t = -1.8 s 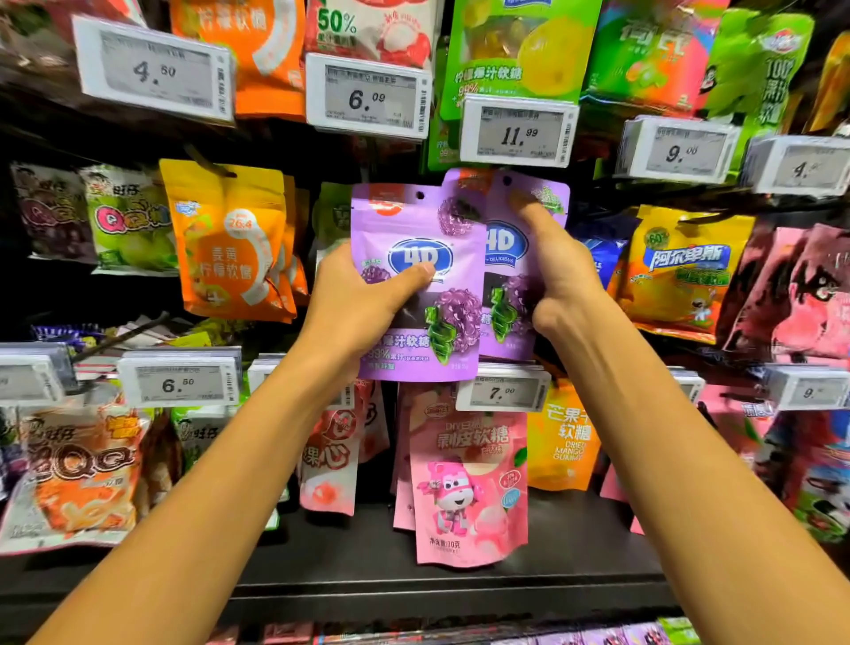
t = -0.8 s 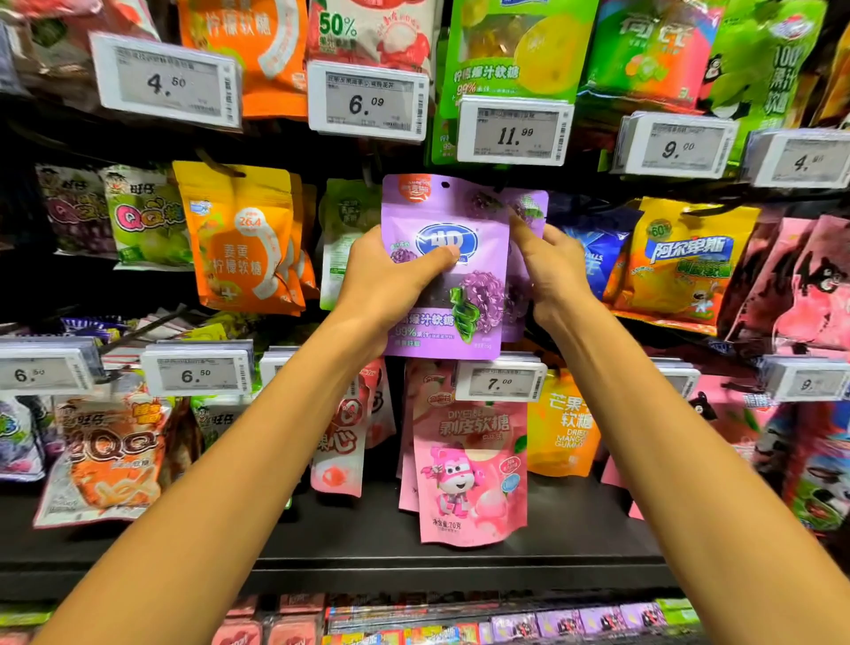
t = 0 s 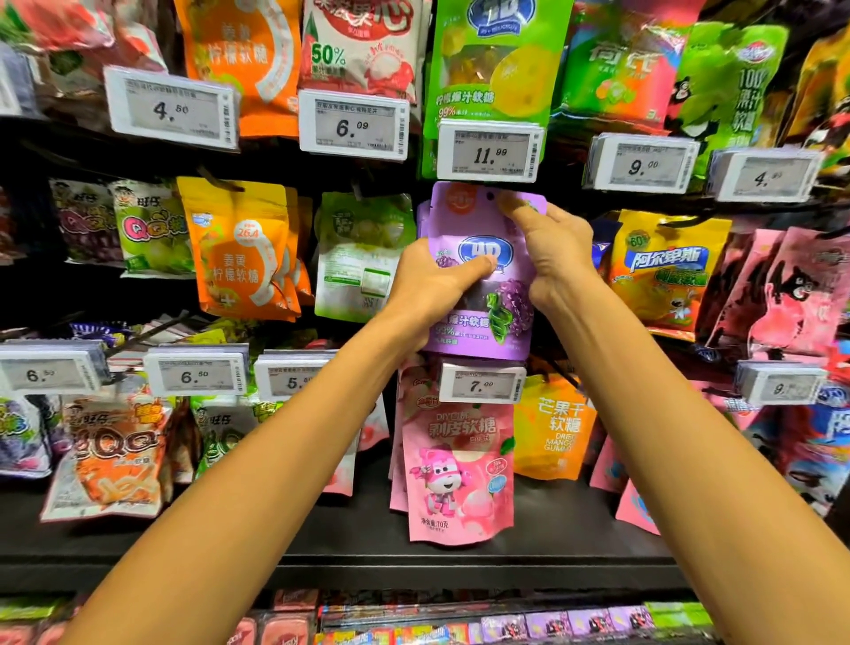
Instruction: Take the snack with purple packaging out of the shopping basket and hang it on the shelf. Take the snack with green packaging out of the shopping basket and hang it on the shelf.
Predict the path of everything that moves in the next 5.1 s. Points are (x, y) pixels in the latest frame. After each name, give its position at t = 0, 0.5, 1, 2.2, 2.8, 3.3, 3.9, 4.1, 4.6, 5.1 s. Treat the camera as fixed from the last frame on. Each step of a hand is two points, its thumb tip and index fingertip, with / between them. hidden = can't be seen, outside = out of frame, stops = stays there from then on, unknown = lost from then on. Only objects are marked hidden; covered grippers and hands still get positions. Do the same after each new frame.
purple 4D grape gummy pouch: (482, 273) (475, 266) (469, 273) (462, 267) (474, 268) stops
left hand: (491, 267)/(486, 255) (482, 263)/(475, 253) (465, 262)/(430, 261) (437, 293)/(438, 246) (405, 349)/(412, 326) outside outside outside outside outside
right hand: (490, 207)/(495, 205) (484, 203)/(491, 200) (487, 232)/(536, 217) (462, 280)/(464, 248) (451, 316)/(440, 307) outside outside outside outside outside

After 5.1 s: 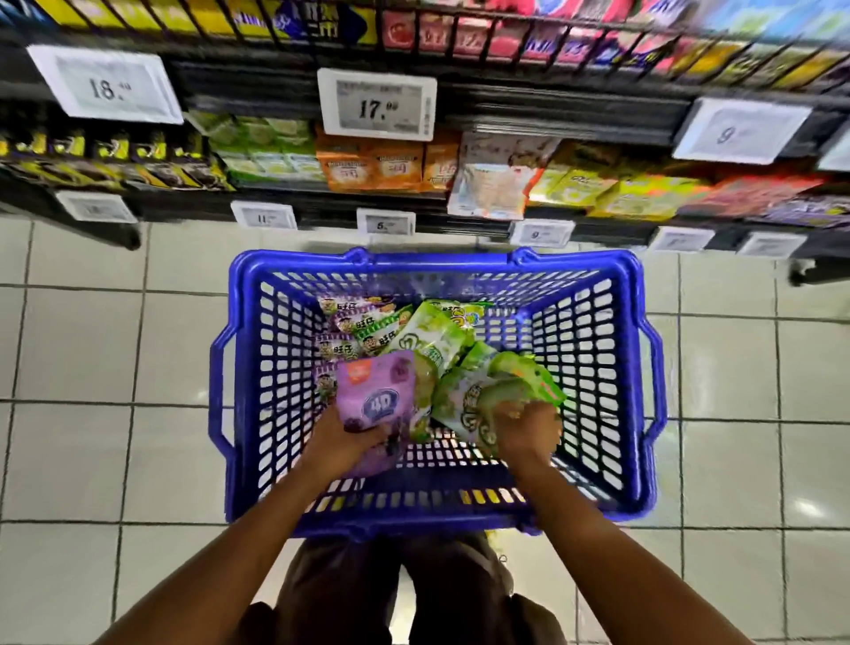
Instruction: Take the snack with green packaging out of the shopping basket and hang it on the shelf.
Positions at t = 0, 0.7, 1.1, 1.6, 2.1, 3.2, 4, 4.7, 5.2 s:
purple 4D grape gummy pouch: (376, 406) (388, 348) hidden hidden hidden hidden hidden hidden hidden
green and white fruit gummy pouch: (485, 407) (684, 378) hidden hidden hidden hidden hidden hidden hidden
left hand: (389, 436)/(378, 407) (404, 419)/(399, 319) unknown
right hand: (495, 407)/(521, 409) (817, 326)/(739, 315) unknown

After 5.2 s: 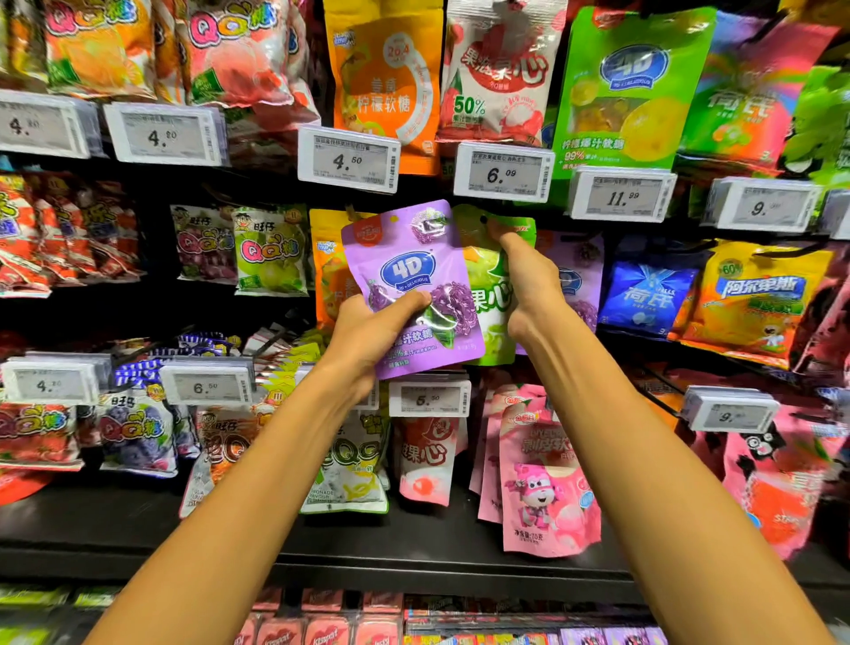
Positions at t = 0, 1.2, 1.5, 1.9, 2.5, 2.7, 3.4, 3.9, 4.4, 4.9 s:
purple 4D grape gummy pouch: (414, 289) (432, 278) (431, 268) (429, 265) (428, 279) (429, 284) (431, 283) (463, 296) (570, 314) (589, 299)
green and white fruit gummy pouch: (491, 283) (497, 291) (493, 288) (495, 284) (489, 288) (489, 286) (487, 279) (477, 280) (465, 280) (465, 280)
left hand: (430, 295)/(425, 290) (450, 286)/(442, 286) (445, 274)/(440, 270) (442, 269)/(439, 269) (442, 283)/(436, 281) (447, 292)/(437, 288) (450, 292)/(439, 286) (479, 317)/(472, 295) (577, 292)/(576, 306) (594, 275)/(592, 291)
right hand: (480, 237)/(480, 244) (479, 231)/(483, 231) (486, 240)/(484, 232) (485, 241)/(494, 236) (470, 229)/(463, 243) (473, 228)/(471, 243) (488, 276)/(496, 263) (514, 241)/(496, 271) (595, 254)/(601, 263) (602, 236)/(616, 244)

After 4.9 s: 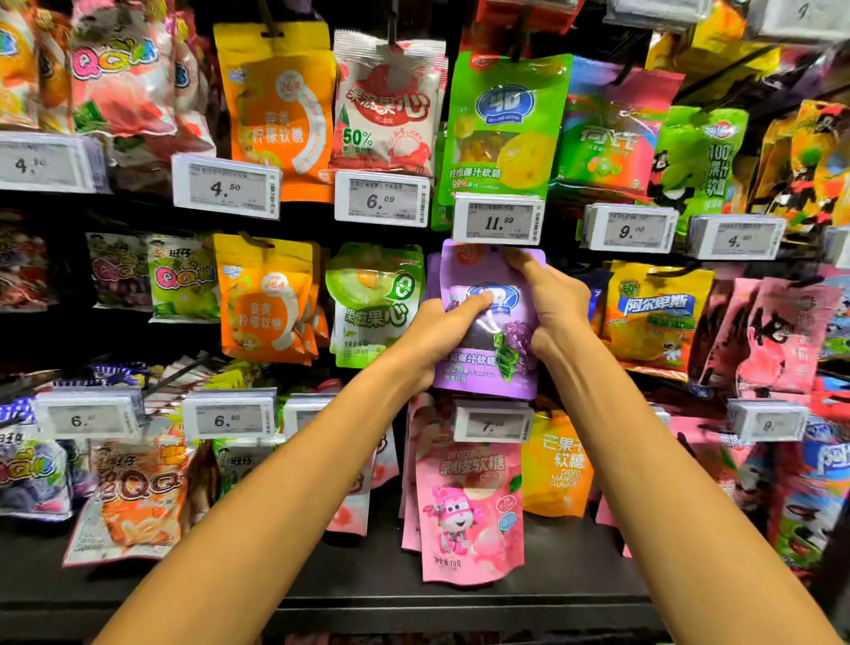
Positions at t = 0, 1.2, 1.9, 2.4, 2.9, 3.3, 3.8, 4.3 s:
left hand: (490, 296)/(490, 311) (460, 307)/(443, 299) outside outside outside outside outside outside
right hand: (497, 258)/(507, 265) (495, 284)/(507, 288) (347, 636)/(337, 625) outside outside outside outside outside

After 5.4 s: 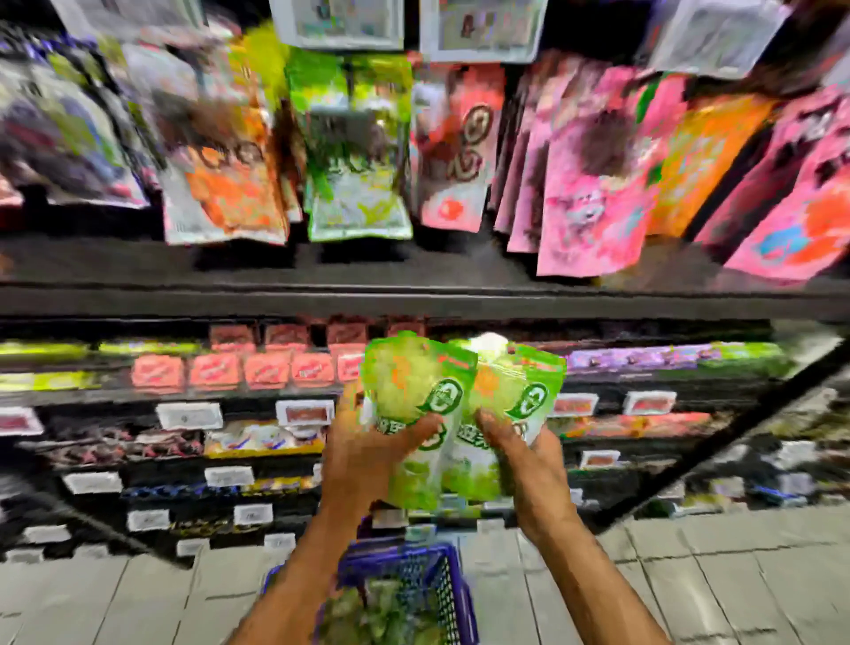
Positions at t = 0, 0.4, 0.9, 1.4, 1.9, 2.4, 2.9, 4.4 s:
green and white fruit gummy pouch: (502, 415) (556, 216) outside outside outside outside outside hidden
green and white fruit gummy pouch: (412, 419) (419, 214) outside outside outside outside outside outside
left hand: (445, 426)/(401, 401) (458, 198)/(401, 178) outside outside outside outside outside outside
right hand: (471, 424)/(475, 407) (533, 203)/(535, 181) outside outside outside outside outside outside

